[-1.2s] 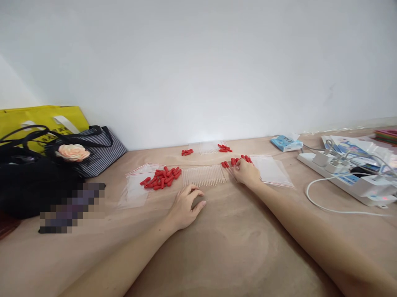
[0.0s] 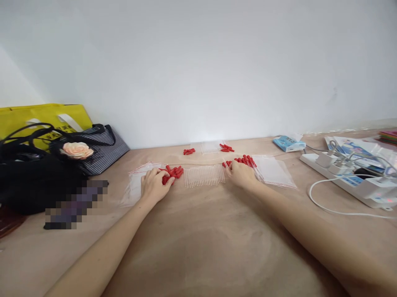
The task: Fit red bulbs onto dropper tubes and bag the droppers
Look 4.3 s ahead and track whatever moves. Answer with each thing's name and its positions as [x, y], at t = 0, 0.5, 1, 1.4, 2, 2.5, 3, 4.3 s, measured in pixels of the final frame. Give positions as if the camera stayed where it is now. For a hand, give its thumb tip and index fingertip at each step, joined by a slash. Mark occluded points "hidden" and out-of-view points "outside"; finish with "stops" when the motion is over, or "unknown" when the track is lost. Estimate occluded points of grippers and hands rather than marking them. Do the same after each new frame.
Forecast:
red rubber bulb: [165, 179] [166, 180] [194, 186] [205, 196] [203, 194] [204, 200] [206, 203] [234, 160]
clear dropper tube: [226, 165] [222, 186] [220, 189] [216, 192] [213, 193] [214, 200] [214, 202] [237, 166]
left hand: [172, 178]/[169, 177] [172, 178]/[169, 178] [194, 188]/[195, 186] [204, 196]/[207, 197] [206, 196]/[208, 198] [208, 200]/[208, 204] [209, 204]/[210, 208] [205, 200]/[209, 201]
right hand: [228, 169]/[231, 172] [230, 189]/[230, 191] [233, 191]/[224, 191] [223, 194]/[218, 192] [223, 197]/[216, 197] [222, 203]/[219, 205] [218, 204]/[218, 208] [237, 168]/[237, 168]

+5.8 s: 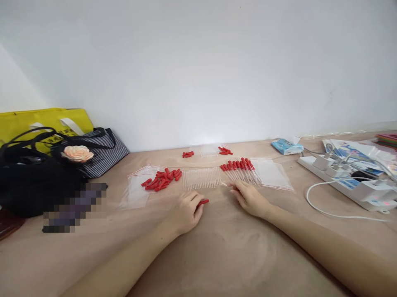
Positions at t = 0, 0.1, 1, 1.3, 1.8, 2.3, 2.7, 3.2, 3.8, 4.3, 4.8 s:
red rubber bulb: [203, 202] [202, 201] [201, 199] [203, 203] [202, 203] [200, 200] [226, 164] [237, 162] hidden hidden hidden
clear dropper tube: [226, 186] [224, 190] [212, 199] [213, 203] [210, 203] [210, 200] [234, 172] [241, 170] hidden hidden hidden
left hand: [201, 203]/[206, 201] [204, 205]/[209, 201] [207, 201]/[208, 203] [208, 205]/[208, 207] [208, 205]/[208, 208] [205, 202]/[206, 202] [201, 200]/[202, 192] [200, 200]/[202, 195] [196, 195]/[197, 193] [180, 176]/[177, 177] [188, 187]/[186, 188]
right hand: [233, 191]/[229, 191] [230, 195]/[225, 194] [220, 203]/[214, 203] [221, 205]/[216, 207] [214, 204]/[211, 206] [216, 202]/[212, 202] [238, 175]/[236, 178] [240, 171]/[241, 169] [232, 173]/[233, 176] [221, 172]/[224, 172] [220, 171]/[222, 173]

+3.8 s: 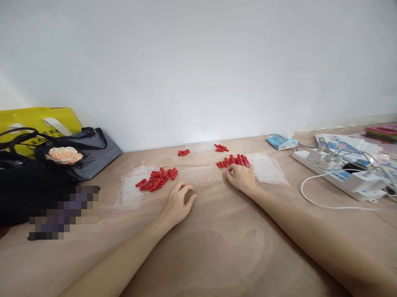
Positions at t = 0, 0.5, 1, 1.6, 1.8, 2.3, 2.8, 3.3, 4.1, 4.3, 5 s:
red rubber bulb: hidden hidden [186, 184] [195, 202] [196, 198] [196, 199] [197, 204] [199, 207] [194, 199] [210, 169] [229, 162]
clear dropper tube: hidden hidden [215, 173] [211, 193] [209, 196] [206, 198] [207, 203] [206, 205] [208, 198] [221, 177] [235, 170]
left hand: [192, 194]/[193, 192] [176, 176]/[172, 177] [184, 186]/[182, 187] [197, 203]/[199, 204] [196, 201]/[199, 201] [200, 200]/[202, 201] [201, 205]/[201, 208] [203, 208]/[203, 211] [194, 201]/[196, 194] [191, 200]/[191, 187] [193, 201]/[195, 200]
right hand: [228, 171]/[230, 174] [217, 170]/[221, 170] [216, 168]/[219, 170] [216, 196]/[208, 189] [215, 198]/[212, 198] [212, 202]/[212, 203] [212, 204]/[213, 206] [209, 206]/[210, 210] [216, 199]/[217, 200] [226, 182]/[227, 186] [234, 171]/[238, 177]

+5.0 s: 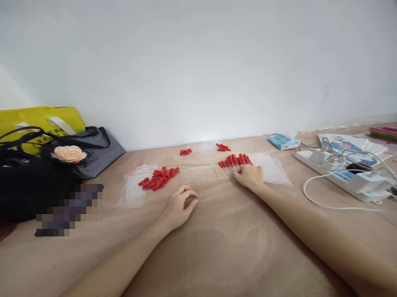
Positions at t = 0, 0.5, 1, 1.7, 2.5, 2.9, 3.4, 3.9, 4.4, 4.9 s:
red rubber bulb: hidden hidden [163, 175] [194, 196] [199, 196] [197, 196] [202, 207] [203, 208] [203, 202] [227, 162]
clear dropper tube: hidden hidden [219, 165] [223, 182] [213, 193] [208, 196] [209, 206] [210, 207] [210, 202] [230, 168]
left hand: [195, 200]/[197, 199] [196, 201]/[198, 200] [169, 174]/[166, 174] [190, 196]/[190, 197] [200, 199]/[202, 199] [201, 198]/[204, 199] [205, 207]/[205, 210] [207, 209]/[207, 212] [202, 204]/[207, 202] [199, 203]/[201, 200]
right hand: [236, 170]/[240, 177] [219, 170]/[221, 171] [223, 170]/[226, 172] [227, 186]/[230, 189] [221, 197]/[213, 195] [216, 201]/[209, 199] [219, 205]/[215, 208] [214, 207]/[213, 211] [218, 206]/[215, 205] [230, 167]/[231, 166]

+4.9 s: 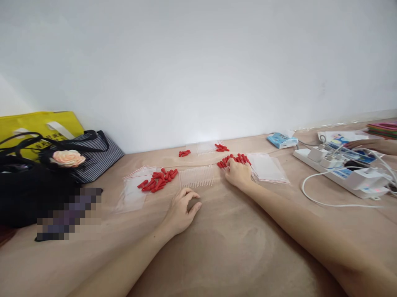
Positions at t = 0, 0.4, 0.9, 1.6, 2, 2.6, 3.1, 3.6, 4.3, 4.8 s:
red rubber bulb: hidden hidden hidden hidden [180, 172] [194, 201] [197, 195] [198, 197] [198, 203] [200, 206]
clear dropper tube: hidden hidden hidden [213, 173] [222, 183] [218, 193] [210, 195] [208, 196] [206, 203] [207, 204]
left hand: [198, 204]/[200, 200] [199, 203]/[200, 200] [197, 202]/[200, 200] [167, 168]/[160, 167] [177, 168]/[177, 169] [197, 202]/[199, 201] [197, 197]/[202, 196] [199, 200]/[203, 198] [201, 204]/[203, 206] [204, 208]/[205, 210]
right hand: [229, 168]/[229, 166] [227, 169]/[230, 169] [213, 170]/[216, 169] [217, 177]/[219, 180] [228, 188]/[228, 190] [225, 195]/[219, 194] [218, 197]/[214, 197] [216, 199]/[211, 199] [215, 203]/[210, 205] [212, 204]/[209, 208]

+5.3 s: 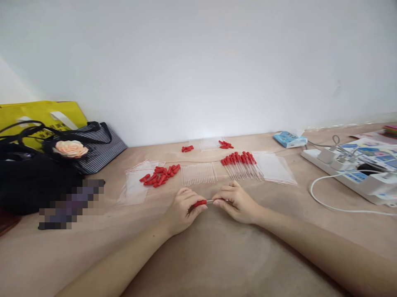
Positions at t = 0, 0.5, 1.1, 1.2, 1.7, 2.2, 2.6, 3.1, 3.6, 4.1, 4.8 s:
red rubber bulb: [200, 203] [200, 204] [224, 160] [224, 160] hidden hidden hidden hidden hidden hidden hidden
clear dropper tube: [210, 201] [211, 204] [229, 166] [229, 167] hidden hidden hidden hidden hidden hidden hidden
clear dropper tube: hidden hidden hidden hidden hidden hidden [219, 174] [227, 187] [228, 183] [226, 185] [216, 187]
red rubber bulb: hidden hidden hidden hidden hidden hidden hidden [160, 165] [193, 189] [201, 194] [201, 190]
left hand: [206, 206]/[206, 206] [206, 206]/[207, 208] [196, 196]/[197, 186] [197, 197]/[198, 188] [198, 198]/[200, 195] [198, 198]/[200, 194] [164, 168]/[167, 167] [165, 170]/[167, 171] [189, 190]/[193, 189] [200, 200]/[203, 191] [200, 194]/[200, 193]
right hand: [216, 202]/[213, 203] [217, 205]/[215, 207] [229, 165]/[230, 165] [228, 166]/[231, 165] [222, 167]/[224, 167] [216, 170]/[218, 169] [227, 180]/[228, 182] [237, 192]/[236, 195] [239, 191]/[230, 187] [238, 191]/[227, 186] [223, 190]/[219, 191]

